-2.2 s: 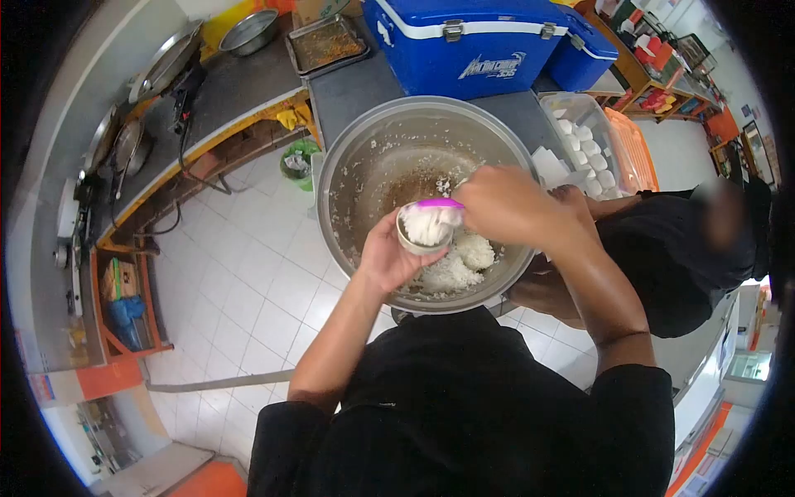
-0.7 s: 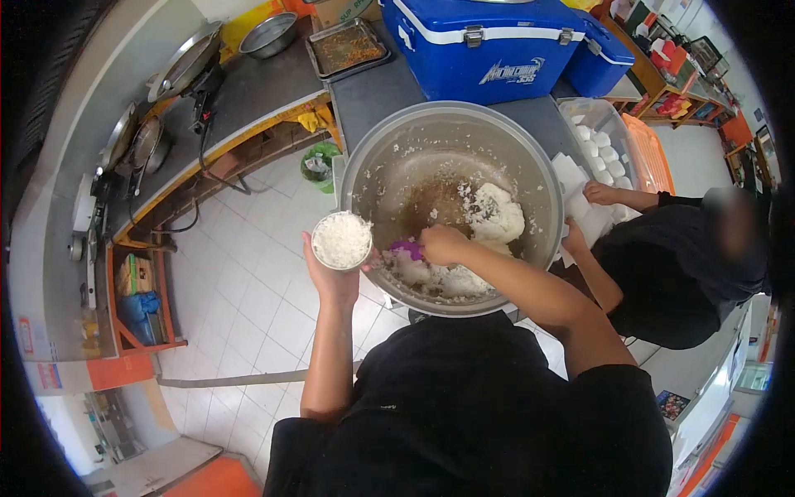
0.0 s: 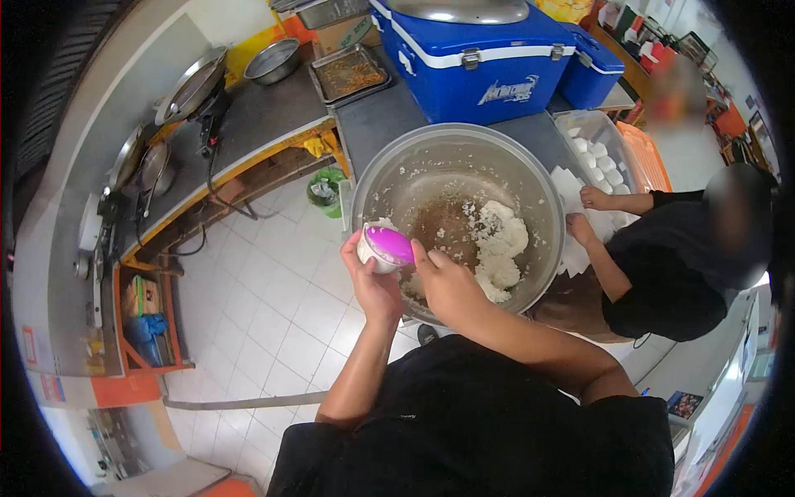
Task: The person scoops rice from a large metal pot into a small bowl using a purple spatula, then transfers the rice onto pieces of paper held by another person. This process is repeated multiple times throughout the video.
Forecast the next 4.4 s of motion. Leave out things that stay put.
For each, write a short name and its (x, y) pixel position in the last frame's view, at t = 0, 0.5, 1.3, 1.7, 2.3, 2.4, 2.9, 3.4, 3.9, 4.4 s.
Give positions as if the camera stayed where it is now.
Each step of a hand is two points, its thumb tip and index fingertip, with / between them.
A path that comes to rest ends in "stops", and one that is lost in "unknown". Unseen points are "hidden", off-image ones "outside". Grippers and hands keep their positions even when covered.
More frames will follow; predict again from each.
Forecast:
small metal bowl: (378, 251) (412, 243) (487, 244) (484, 245) (496, 205) (534, 196) (576, 213) (495, 180) (373, 250) (367, 251)
purple rice spatula: (391, 244) (453, 230) (502, 235) (523, 219) (556, 260) (565, 271) (567, 276) (559, 215) (479, 244) (494, 215)
left hand: (372, 260)/(359, 233) (393, 248)/(395, 223) (496, 236)/(487, 225) (486, 241)/(470, 225) (483, 192)/(481, 183) (515, 175)/(529, 173) (586, 221)/(582, 201) (499, 173)/(484, 155) (390, 252)/(363, 237) (388, 254)/(360, 241)
right hand: (429, 282)/(418, 243) (467, 266)/(460, 240) (515, 263)/(509, 264) (544, 246)/(534, 219) (577, 281)/(571, 259) (584, 290)/(579, 266) (577, 298)/(576, 278) (571, 244)/(568, 247) (499, 251)/(499, 248) (501, 235)/(505, 236)

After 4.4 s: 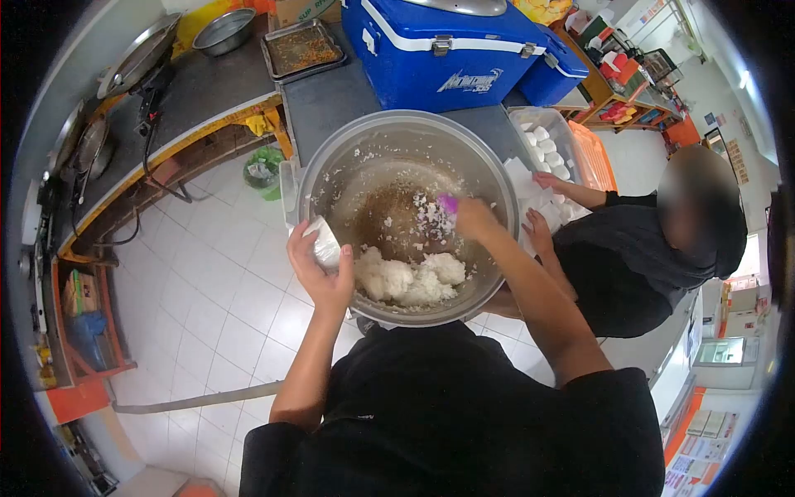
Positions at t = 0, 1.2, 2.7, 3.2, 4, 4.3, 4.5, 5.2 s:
small metal bowl: (323, 244) (322, 245) (342, 253) (393, 235) (367, 242) (362, 249) (348, 239) (302, 260)
purple rice spatula: (448, 205) (391, 260) (402, 277) (407, 205) (407, 227) (386, 220) (390, 208) (355, 242)
left hand: (346, 246)/(316, 232) (344, 246)/(313, 234) (363, 256)/(338, 242) (369, 220)/(399, 212) (344, 230)/(349, 221) (339, 236)/(346, 226) (318, 226)/(330, 217) (270, 262)/(280, 239)
right hand: (455, 225)/(458, 226) (419, 255)/(421, 257) (413, 281)/(418, 278) (448, 218)/(450, 214) (430, 246)/(433, 254) (416, 236)/(419, 246) (418, 218)/(426, 224) (383, 249)/(376, 246)

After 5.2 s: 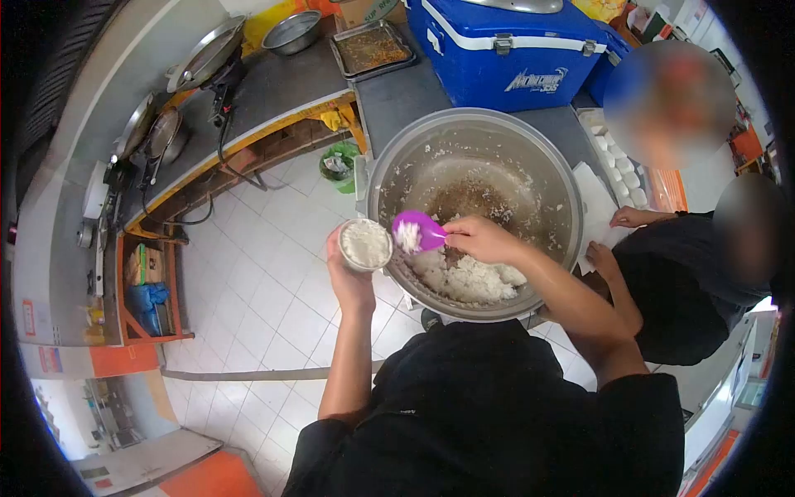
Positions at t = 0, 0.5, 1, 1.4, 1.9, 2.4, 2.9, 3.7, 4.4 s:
small metal bowl: (365, 245) (424, 241) (510, 240) (614, 238) (591, 206) (444, 190) (408, 232) (461, 224) (437, 228)
purple rice spatula: (419, 232) (448, 234) (540, 231) (619, 249) (624, 302) (561, 230) (449, 270) (515, 188) (467, 211)
left hand: (334, 244)/(346, 224) (401, 245)/(404, 218) (497, 231)/(500, 217) (603, 226)/(617, 219) (601, 202)/(595, 190) (429, 185)/(424, 171) (428, 243)/(403, 218) (435, 211)/(463, 202) (417, 212)/(431, 207)
right hand: (446, 241)/(439, 239) (479, 267)/(474, 224) (553, 267)/(541, 258) (623, 271)/(617, 261) (626, 324)/(619, 315) (579, 257)/(574, 244) (459, 269)/(461, 268) (534, 225)/(532, 225) (490, 223)/(498, 227)

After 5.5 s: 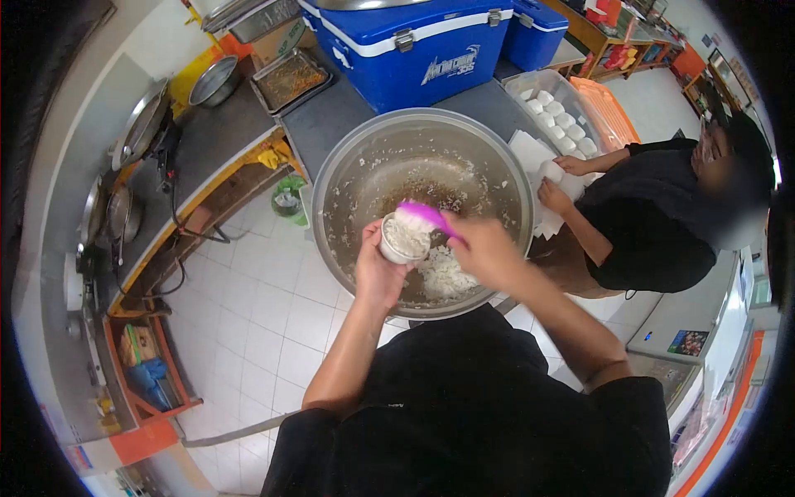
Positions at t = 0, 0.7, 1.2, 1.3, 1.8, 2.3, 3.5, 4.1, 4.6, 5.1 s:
small metal bowl: (404, 239) (393, 233) (402, 245) (405, 243) (453, 194) (541, 169) (374, 257) (381, 254) (380, 231) (341, 228)
purple rice spatula: (422, 216) (417, 214) (411, 227) (416, 231) (514, 210) (586, 232) (436, 272) (431, 244) (409, 217) (413, 206)
left hand: (378, 229)/(387, 224) (387, 228)/(376, 220) (391, 231)/(385, 227) (394, 232)/(386, 228) (418, 186)/(433, 173) (561, 182)/(541, 162) (395, 254)/(366, 242) (358, 227)/(380, 231) (355, 222)/(371, 209) (357, 228)/(330, 214)
right hand: (454, 239)/(445, 213) (437, 244)/(433, 214) (428, 251)/(420, 239) (428, 250)/(423, 243) (533, 226)/(522, 233) (597, 252)/(583, 249) (454, 262)/(455, 262) (451, 245)/(450, 245) (442, 221)/(443, 223) (435, 224)/(435, 222)

